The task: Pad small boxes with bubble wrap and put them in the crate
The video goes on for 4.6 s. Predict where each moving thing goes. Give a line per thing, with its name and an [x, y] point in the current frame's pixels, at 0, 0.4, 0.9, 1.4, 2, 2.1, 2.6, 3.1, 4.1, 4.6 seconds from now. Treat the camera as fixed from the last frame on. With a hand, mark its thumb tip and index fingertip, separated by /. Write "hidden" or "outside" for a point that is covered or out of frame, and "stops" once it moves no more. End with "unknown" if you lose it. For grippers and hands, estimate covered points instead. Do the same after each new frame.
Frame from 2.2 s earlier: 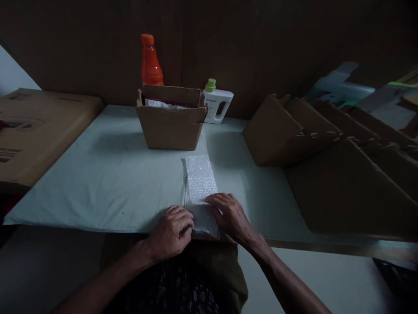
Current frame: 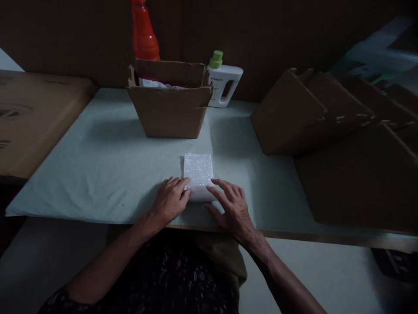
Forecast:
bubble wrap strip: [199, 178] [196, 186] [193, 181] [195, 185] [237, 85] [218, 73] [174, 106] hidden hidden hidden
small cardboard box with red-and-white packet: [171, 102] [171, 102] [171, 102] [171, 102] [174, 98] [174, 98] [174, 101] [175, 102] [14, 80] outside
left hand: [187, 189]/[193, 180] [186, 198]/[192, 190] [185, 190]/[187, 180] [190, 189]/[190, 174] [150, 118]/[161, 111] [150, 117]/[160, 110] [151, 106]/[159, 103] [142, 118]/[129, 97] [48, 125]/[22, 114] [47, 110]/outside
right hand: [207, 200]/[204, 187] [204, 200]/[199, 192] [200, 187]/[198, 179] [204, 187]/[197, 184] [242, 81]/[244, 86] [224, 66]/[226, 71] [179, 101]/[179, 103] [214, 110]/[218, 105] [83, 92]/[85, 78] [60, 95]/[56, 71]

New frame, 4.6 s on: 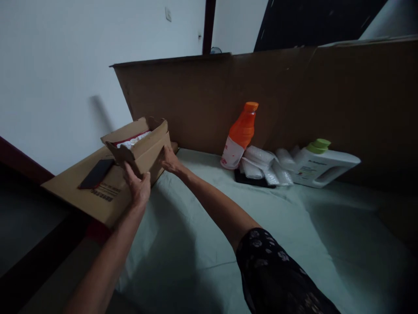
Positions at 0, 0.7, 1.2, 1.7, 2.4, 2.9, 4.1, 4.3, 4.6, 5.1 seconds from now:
small cardboard box with red-and-white packet: [140, 150] [151, 137] [172, 148] stops
small cardboard box with white carton: [395, 227] [395, 227] [395, 227] hidden hidden [319, 228] [329, 254] [300, 243] [296, 245] [296, 245]
bubble wrap strip: hidden hidden hidden hidden hidden hidden outside [407, 304] [371, 284] [386, 288]
left hand: [148, 173]/[124, 160] [156, 155]/[141, 144] [244, 242]/[246, 228] outside/[321, 313] [309, 305]/[277, 253] [245, 233]/[225, 207] [246, 243]/[228, 216] [239, 249]/[221, 220] outside/[248, 281] outside
right hand: [160, 162]/[162, 144] [204, 195]/[198, 186] [268, 273]/[259, 265] outside outside [326, 198]/[309, 194] [330, 281]/[320, 245] [370, 305]/[354, 258] [415, 309]/[380, 287] outside/[384, 277]

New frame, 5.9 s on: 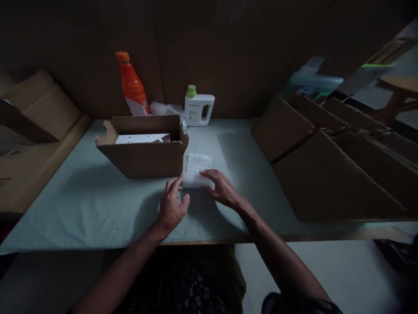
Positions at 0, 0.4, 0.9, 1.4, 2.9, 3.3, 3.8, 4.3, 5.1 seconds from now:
bubble wrap strip: [197, 173] [194, 187] [202, 195] [203, 205] [205, 184] [205, 186] [200, 188] [199, 195] [188, 208]
left hand: [184, 194]/[183, 177] [167, 196]/[166, 185] [201, 228]/[199, 207] [186, 237]/[201, 237] [195, 217]/[203, 211] [194, 204]/[197, 198] [193, 201]/[196, 194] [188, 205]/[190, 195] [182, 205]/[181, 204]
right hand: [202, 188]/[198, 176] [214, 192]/[211, 190] [208, 176]/[205, 173] [213, 170]/[210, 165] [216, 215]/[209, 214] [214, 217]/[209, 210] [209, 212]/[205, 203] [204, 219]/[200, 209] [197, 210]/[196, 201]

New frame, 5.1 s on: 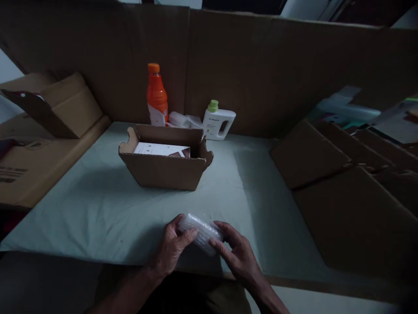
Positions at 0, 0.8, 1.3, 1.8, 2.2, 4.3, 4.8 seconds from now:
small cardboard box with white carton: [167, 160] [167, 160] [167, 159] [189, 164] [29, 147] [52, 137] [52, 137]
small cardboard box with red snack bag: [310, 154] [310, 154] [310, 154] hidden hidden [246, 167] [195, 178]
left hand: [197, 229]/[193, 226] [156, 199]/[157, 195] [141, 181]/[132, 166] [159, 191]/[150, 171] [42, 188]/[32, 187] [178, 209]/[174, 188] [169, 190]/[159, 171]
right hand: [213, 237]/[211, 225] [194, 152]/[194, 153] [202, 180]/[204, 169] [207, 181]/[214, 183] [92, 149]/[88, 136] [264, 172]/[263, 172] [228, 180]/[217, 184]

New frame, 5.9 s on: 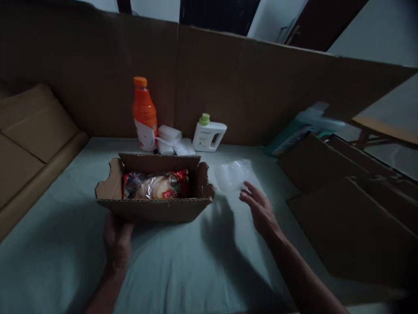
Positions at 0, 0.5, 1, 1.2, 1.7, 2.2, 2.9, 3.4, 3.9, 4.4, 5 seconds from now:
small cardboard box with red snack bag: [157, 189] [154, 193] [144, 218] [151, 189] [151, 182] [161, 186] [180, 172] stops
bubble wrap strip: [235, 175] [232, 190] [232, 190] [232, 190] [229, 209] [234, 247] [225, 236] [229, 257] [231, 255] [229, 259] [233, 270]
left hand: [133, 216]/[123, 205] [136, 225]/[124, 211] [134, 251]/[122, 234] [143, 218]/[126, 204] [140, 240]/[118, 223] [145, 211]/[134, 191] [193, 298]/[199, 271] outside [211, 282]/[217, 270] [217, 296]/[222, 281] [219, 304]/[224, 290]
right hand: [242, 191]/[244, 180] [195, 233]/[195, 199] [203, 242]/[198, 211] [201, 211]/[195, 191] [215, 202]/[214, 203] [201, 207]/[194, 189] [239, 267]/[226, 254] outside/[234, 312] [253, 312]/[249, 293] [252, 307]/[245, 295] [248, 309]/[241, 296]

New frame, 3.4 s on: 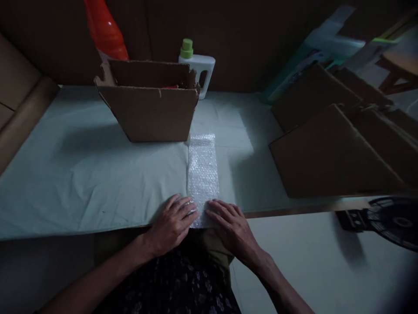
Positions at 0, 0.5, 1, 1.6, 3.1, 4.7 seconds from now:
small cardboard box with red snack bag: [152, 103] [152, 103] [152, 103] [152, 103] [152, 103] [156, 141]
left hand: [187, 224]/[201, 216] [188, 199]/[194, 191] [190, 205]/[196, 196] [191, 208]/[197, 200] [182, 188]/[178, 176] [120, 168]/[130, 162]
right hand: [215, 224]/[204, 214] [217, 213]/[215, 201] [217, 209]/[212, 202] [213, 210]/[208, 203] [205, 189]/[201, 182] unknown

